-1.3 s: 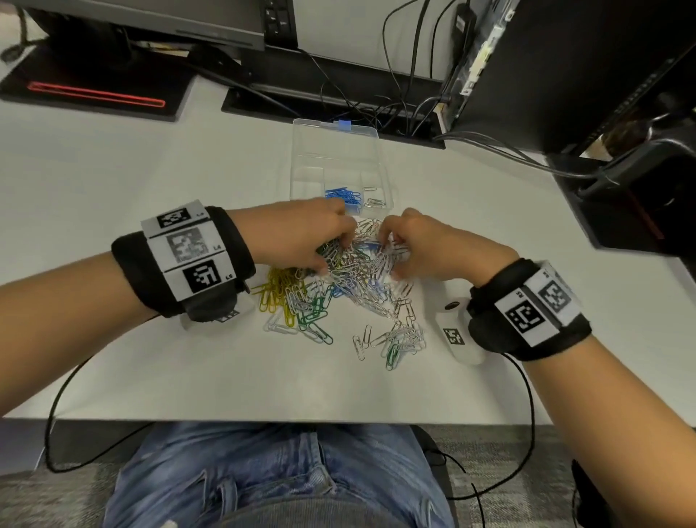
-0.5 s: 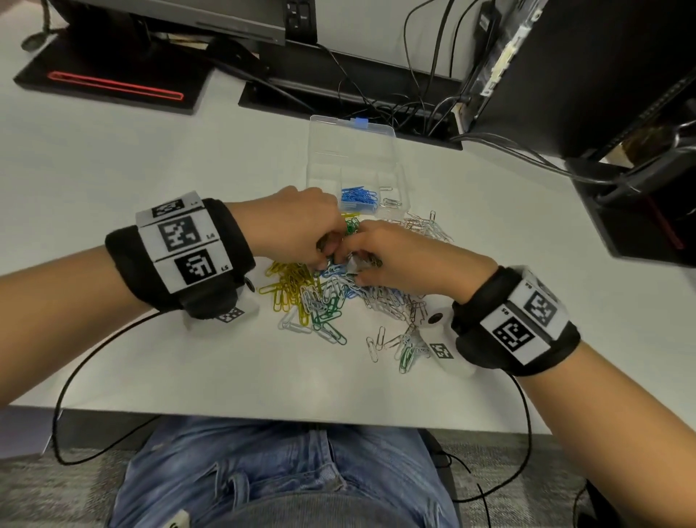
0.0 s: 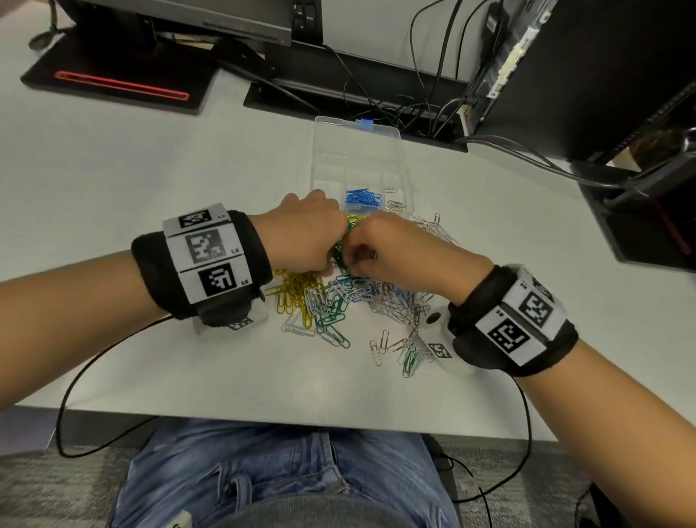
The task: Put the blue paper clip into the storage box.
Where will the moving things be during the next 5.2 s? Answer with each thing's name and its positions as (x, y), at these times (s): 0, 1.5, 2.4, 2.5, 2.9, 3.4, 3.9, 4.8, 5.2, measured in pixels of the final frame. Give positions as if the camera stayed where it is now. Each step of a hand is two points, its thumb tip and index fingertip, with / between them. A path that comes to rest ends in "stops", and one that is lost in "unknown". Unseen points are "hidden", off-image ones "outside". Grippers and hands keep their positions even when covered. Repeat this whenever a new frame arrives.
left hand: (337, 267)/(327, 250) (361, 208)/(365, 200) (375, 200)/(376, 184) (371, 239)/(369, 229) (341, 256)/(344, 262) (365, 268)/(370, 261) (387, 288)/(376, 269) (350, 275)/(347, 268) (358, 257)/(357, 266)
right hand: (352, 271)/(345, 268) (385, 184)/(381, 183) (400, 223)/(401, 218) (408, 232)/(405, 228) (422, 244)/(412, 239) (431, 271)/(424, 275) (440, 276)/(429, 271) (445, 266)/(432, 267) (446, 267)/(436, 272)

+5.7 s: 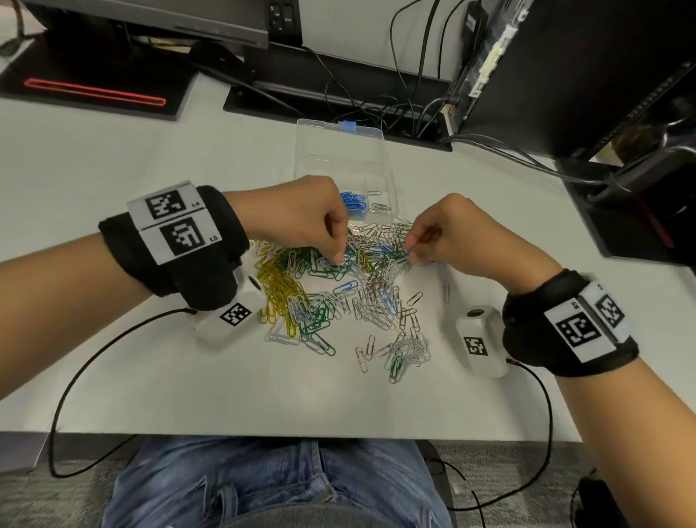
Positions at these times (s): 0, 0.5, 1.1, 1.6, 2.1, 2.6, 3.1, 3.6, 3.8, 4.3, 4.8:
blue paper clip: (346, 287) (351, 290) (358, 293) (357, 246) hidden hidden hidden hidden hidden hidden hidden
blue paper clip: hidden hidden (411, 284) (411, 284) (411, 284) (408, 269) (408, 261) (409, 252) (412, 250) (429, 251) (377, 260)
left hand: (348, 259)/(345, 255) (349, 279)/(348, 278) (349, 281)/(348, 287) (355, 250)/(352, 245) (352, 181)/(352, 167) (368, 259)/(372, 258) (365, 245)/(370, 252) (373, 241)/(370, 251) (370, 236)/(374, 238) (354, 247)/(355, 236) (330, 262)/(334, 254)
right hand: (413, 256)/(406, 252) (412, 301)/(398, 300) (387, 211)/(391, 212) (364, 177)/(369, 173) (411, 254)/(422, 247) (422, 279)/(420, 270) (411, 273)/(410, 267) (418, 258)/(416, 251) (420, 252)/(422, 247) (443, 249)/(439, 251) (389, 258)/(368, 254)

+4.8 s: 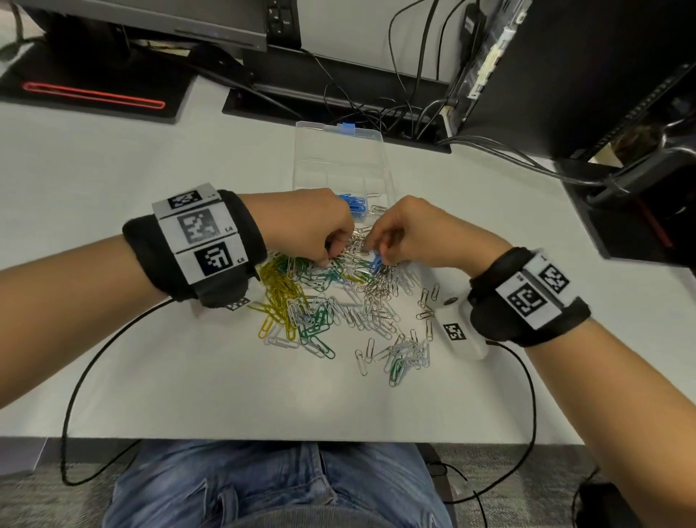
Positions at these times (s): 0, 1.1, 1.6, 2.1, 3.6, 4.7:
blue paper clip: (376, 262) (349, 186) hidden hidden hidden hidden
blue paper clip: hidden hidden (342, 233) (343, 201) hidden hidden
left hand: (330, 264)/(333, 256) (330, 262)/(332, 273) (338, 229)/(343, 229) (336, 218)/(344, 194) (347, 253)/(368, 228) (324, 254)/(338, 241)
right hand: (389, 260)/(367, 256) (353, 188)/(354, 186) (357, 199)/(356, 192) (351, 208)/(352, 200) (419, 248)/(401, 221) (364, 226)/(362, 233)

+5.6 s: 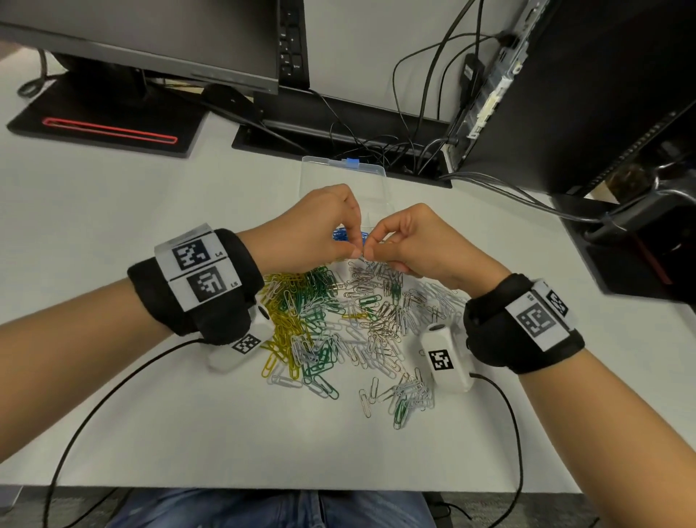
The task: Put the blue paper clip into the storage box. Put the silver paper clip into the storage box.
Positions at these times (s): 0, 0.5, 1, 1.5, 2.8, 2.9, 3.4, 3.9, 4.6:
silver paper clip: hidden hidden hidden hidden (385, 262) (389, 245) hidden hidden hidden
silver paper clip: hidden hidden hidden hidden hidden hidden hidden (401, 276) (404, 221)
left hand: (362, 249)/(362, 247) (347, 218)/(345, 222) (346, 226)/(347, 222) (349, 287)/(358, 276) (312, 236)/(299, 217) (312, 238)/(301, 223) (312, 237)/(301, 208) (366, 294)/(393, 275) (337, 295)/(361, 275)
right hand: (366, 252)/(368, 254) (386, 263)/(388, 268) (436, 290)/(422, 287) (420, 290)/(393, 274) (396, 269)/(393, 262) (402, 255)/(400, 248) (420, 246)/(415, 239) (398, 295)/(405, 277) (405, 218)/(402, 224)

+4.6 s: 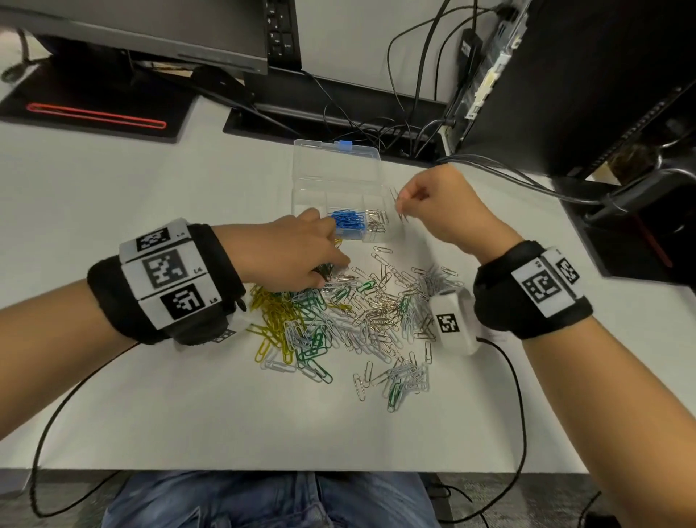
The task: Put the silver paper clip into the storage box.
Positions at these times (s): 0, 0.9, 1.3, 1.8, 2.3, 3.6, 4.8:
bunch of silver paper clips: hidden hidden (381, 276) (384, 267) (379, 218) hidden hidden
bunch of silver paper clips: hidden hidden hidden hidden hidden (373, 276) (382, 211)
left hand: (331, 280)/(355, 260) (351, 302)/(384, 273) (336, 298)/(360, 277) (348, 305)/(370, 263) (326, 309)/(349, 265) (344, 314)/(361, 275) (353, 310)/(372, 283)
right hand: (399, 201)/(396, 207) (374, 320)/(382, 245) (378, 291)/(374, 268) (391, 269)/(391, 268) (382, 205)/(384, 202) (371, 290)/(365, 274) (388, 196)/(390, 194)

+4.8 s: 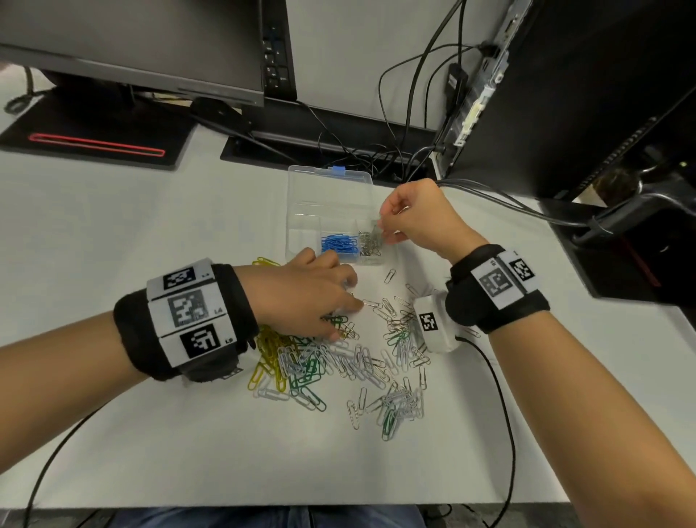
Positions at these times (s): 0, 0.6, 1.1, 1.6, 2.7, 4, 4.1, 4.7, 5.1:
bunch of silver paper clips: hidden hidden (375, 303) (379, 303) (376, 241) hidden hidden hidden hidden
left hand: (347, 336)/(366, 307) (369, 334)/(413, 311) (364, 294)/(380, 270) (379, 314)/(385, 292) (373, 226)/(370, 233) (335, 273)/(349, 269) (332, 272)/(338, 268) (331, 284)/(341, 296) (335, 285)/(337, 294)
right hand: (381, 222)/(382, 220) (412, 265)/(401, 255) (395, 314)/(394, 289) (396, 292)/(390, 288) (417, 256)/(411, 266) (351, 315)/(349, 289) (346, 313)/(345, 294) (391, 239)/(391, 247) (373, 300)/(368, 289)

